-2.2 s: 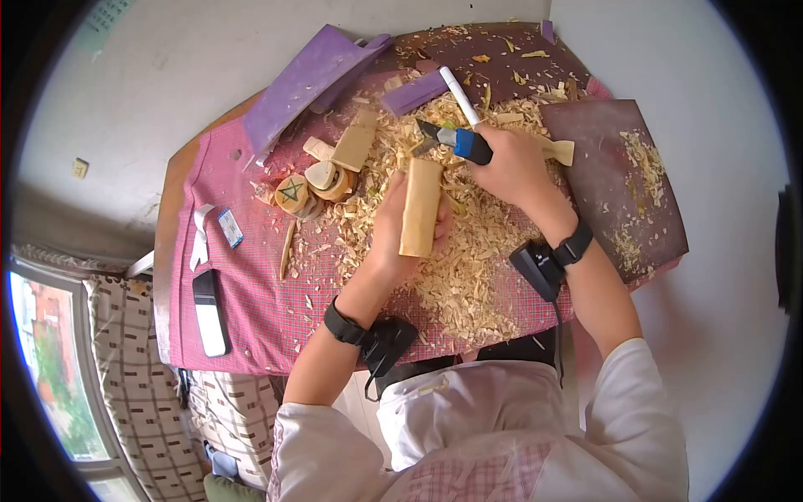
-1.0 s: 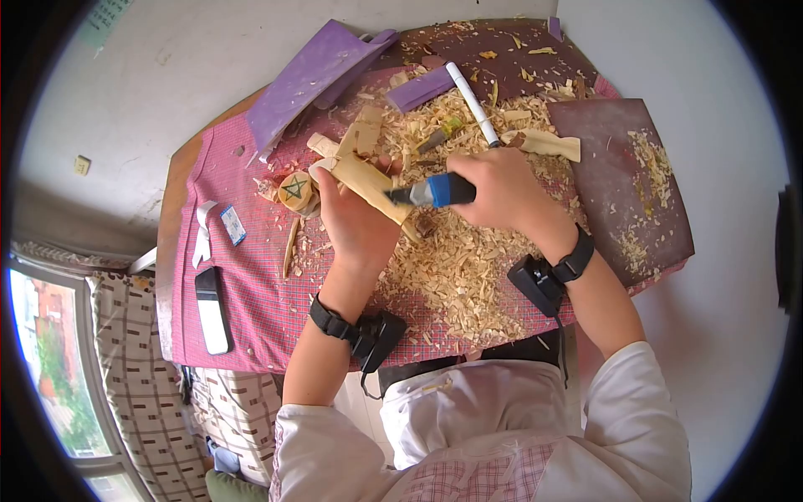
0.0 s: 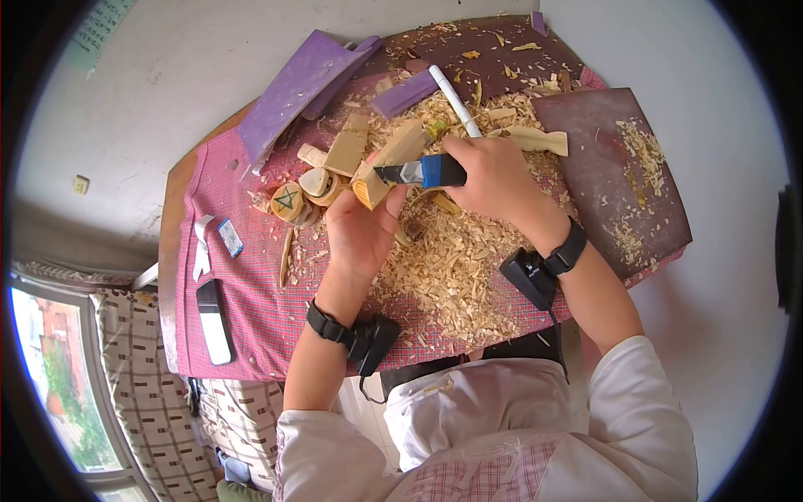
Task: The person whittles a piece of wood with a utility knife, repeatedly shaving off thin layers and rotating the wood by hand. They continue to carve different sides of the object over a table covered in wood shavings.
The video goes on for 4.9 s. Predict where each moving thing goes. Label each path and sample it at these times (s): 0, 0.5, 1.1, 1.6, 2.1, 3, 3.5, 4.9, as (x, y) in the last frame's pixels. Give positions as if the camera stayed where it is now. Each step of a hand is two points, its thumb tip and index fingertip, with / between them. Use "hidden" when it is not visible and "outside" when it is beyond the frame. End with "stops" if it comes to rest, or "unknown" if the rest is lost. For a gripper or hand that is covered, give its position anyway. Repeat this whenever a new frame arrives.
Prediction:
wood block with bark on one side: (390, 162) (417, 163) (389, 167) (377, 192) (377, 204) (380, 201) (371, 195) (375, 185)
blue and black utility knife: (452, 169) (447, 180) (441, 197) (452, 180) (454, 168) (450, 171) (457, 156) (458, 174)
left hand: (352, 178)/(372, 153) (357, 170)/(383, 148) (358, 164)/(378, 159) (334, 165)/(362, 157) (347, 170)/(377, 181) (340, 172)/(366, 187) (325, 171)/(360, 176) (387, 180)/(356, 172)
right hand: (447, 177)/(449, 155) (443, 189)/(447, 173) (444, 207)/(403, 168) (448, 185)/(452, 173) (456, 176)/(458, 159) (449, 182)/(451, 170) (456, 162)/(465, 152) (464, 171)/(457, 167)

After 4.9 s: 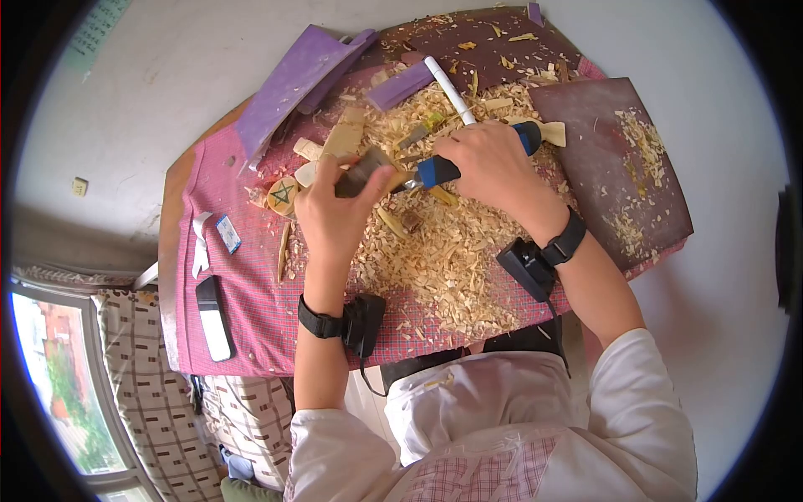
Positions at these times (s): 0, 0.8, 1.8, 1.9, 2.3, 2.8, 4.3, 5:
wood block with bark on one side: (370, 177) (373, 182) (367, 166) (375, 165) (392, 171) (379, 147) (342, 159) (337, 153)
blue and black utility knife: (454, 164) (454, 156) (446, 154) (451, 146) (454, 145) (461, 136) (444, 180) (448, 166)
left hand: (382, 171)/(351, 164) (351, 160)/(357, 162) (338, 162)/(355, 137) (341, 166)/(361, 139) (391, 239)/(393, 142) (336, 161)/(353, 152) (298, 157)/(318, 152) (331, 155)/(312, 148)
right hand: (460, 162)/(453, 157) (459, 161)/(453, 146) (424, 175)/(436, 145) (419, 169)/(437, 134) (420, 169)/(422, 115) (422, 156)/(426, 119) (445, 186)/(443, 173) (441, 172)/(443, 156)

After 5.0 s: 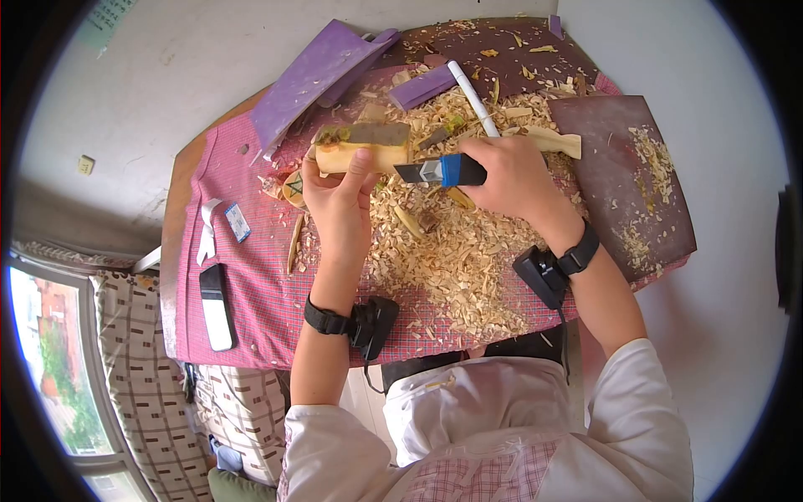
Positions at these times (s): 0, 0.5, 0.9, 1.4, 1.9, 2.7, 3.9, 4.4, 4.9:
wood block with bark on one side: (363, 148) (366, 147) (378, 155) (378, 154) (368, 146) (358, 147) (374, 175) (379, 173) (388, 175)
blue and black utility knife: (469, 169) (476, 162) (474, 158) (475, 164) (466, 161) (460, 168) (438, 190) (436, 202) (430, 206)
left hand: (357, 149)/(336, 141) (362, 155)/(339, 136) (367, 156)/(359, 145) (367, 158)/(358, 150) (359, 151)/(351, 140) (348, 150)/(336, 127) (355, 155)/(382, 155) (374, 160)/(391, 165) (385, 160)/(399, 165)
right hand: (462, 175)/(465, 160) (474, 164)/(482, 156) (471, 165)/(480, 161) (477, 175)/(482, 165) (468, 168)/(474, 157) (459, 171)/(456, 156) (410, 214)/(426, 186) (422, 212)/(422, 186) (431, 215)/(431, 190)

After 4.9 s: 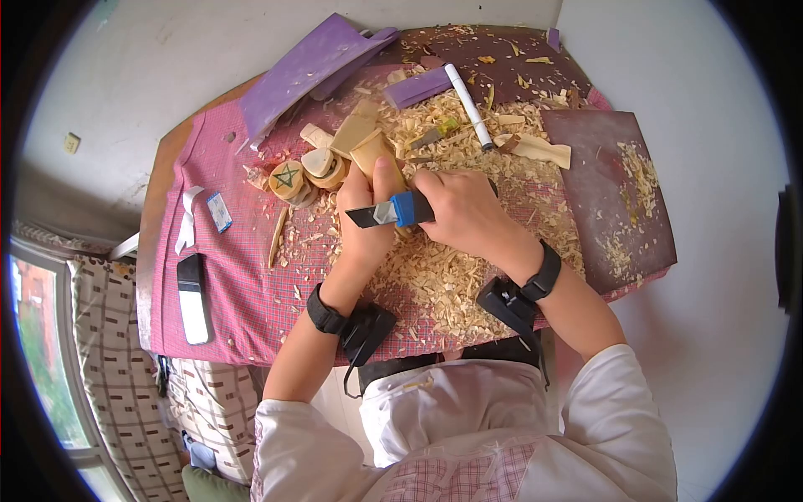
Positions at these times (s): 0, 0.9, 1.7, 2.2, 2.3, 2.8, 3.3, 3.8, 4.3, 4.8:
wood block with bark on one side: (381, 172) (378, 170) (386, 172) (391, 181) (393, 180) (399, 183) (376, 164) (357, 155) (348, 169) (345, 170)
blue and black utility knife: (420, 206) (421, 205) (430, 209) (430, 215) (431, 212) (437, 209) (443, 179) (436, 200) stops
left hand: (381, 156)/(392, 163) (376, 155)/(391, 157) (374, 151)/(402, 160) (373, 150)/(405, 168) (372, 149)/(404, 165) (378, 149)/(410, 162) (344, 143)/(386, 137) (317, 147)/(356, 127) (304, 153)/(343, 138) (299, 143)/(333, 142)
right hand: (421, 215)/(423, 190) (422, 214)/(424, 190) (405, 227)/(420, 201) (415, 224)/(421, 208) (415, 224)/(422, 209) (418, 224)/(425, 208) (399, 211)/(431, 179) (397, 225)/(436, 196) (397, 220)/(441, 197) (394, 222)/(447, 194)

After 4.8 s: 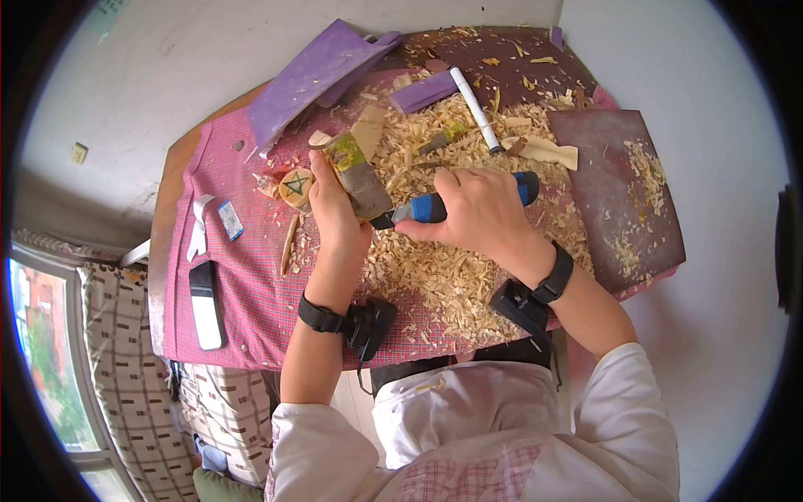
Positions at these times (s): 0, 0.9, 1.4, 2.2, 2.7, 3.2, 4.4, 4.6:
wood block with bark on one side: (354, 177) (394, 176) (392, 174) (402, 186) (375, 165) (377, 174) (390, 176) (385, 173)
blue and black utility knife: (449, 203) (455, 181) (456, 175) (459, 172) (468, 181) (466, 195) (459, 189) (454, 192)
left hand: (308, 152)/(341, 150) (385, 164)/(396, 153) (416, 181)/(400, 145) (412, 184)/(418, 166) (372, 164)/(380, 138) (331, 163)/(379, 146) (359, 150)/(387, 143) (346, 157)/(395, 158)
right hand: (404, 228)/(455, 199) (423, 206)/(445, 175) (442, 181)/(445, 167) (433, 179)/(447, 167) (434, 206)/(473, 186) (426, 219)/(463, 192) (420, 215)/(448, 179) (411, 220)/(450, 189)

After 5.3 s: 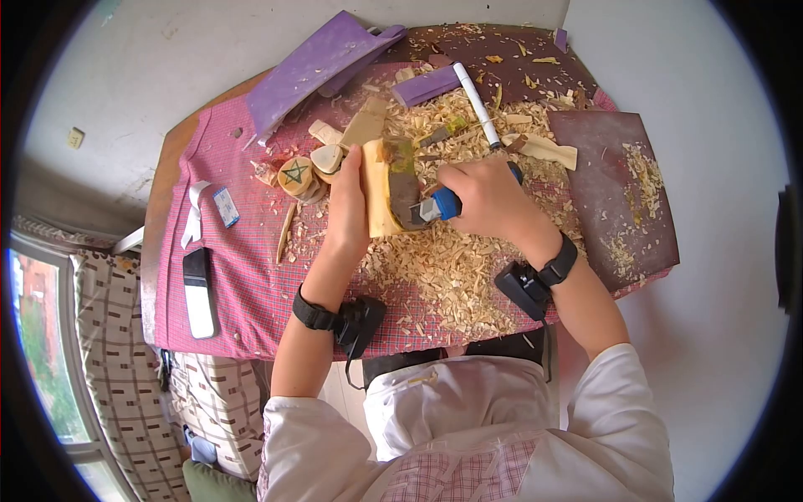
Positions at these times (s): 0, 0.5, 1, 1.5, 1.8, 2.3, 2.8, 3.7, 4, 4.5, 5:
wood block with bark on one side: (393, 187) (393, 184) (381, 170) (383, 182) (384, 185) (371, 181) (376, 184) (393, 181) (396, 204) (282, 196) (353, 135)
blue and black utility knife: (457, 200) (460, 196) (459, 194) (455, 194) (458, 195) (451, 194) (456, 215) (449, 211) (474, 243) (600, 250) (527, 123)
left hand: (347, 146)/(388, 147) (351, 146)/(385, 150) (336, 147)/(376, 148) (347, 142)/(391, 129) (341, 147)/(376, 130) (321, 146)/(359, 128) (340, 144)/(377, 134) (360, 141)/(405, 135) (422, 268)/(408, 137) (278, 256)/(332, 156) (324, 103)/(381, 112)
right hand: (453, 207)/(451, 191) (454, 190)/(452, 185) (447, 192)/(454, 184) (446, 195)/(446, 185) (445, 199)/(447, 187) (437, 199)/(441, 186) (445, 225)/(438, 206) (420, 213)/(435, 200) (451, 247)/(455, 233) (564, 263)/(567, 243) (516, 130)/(513, 115)

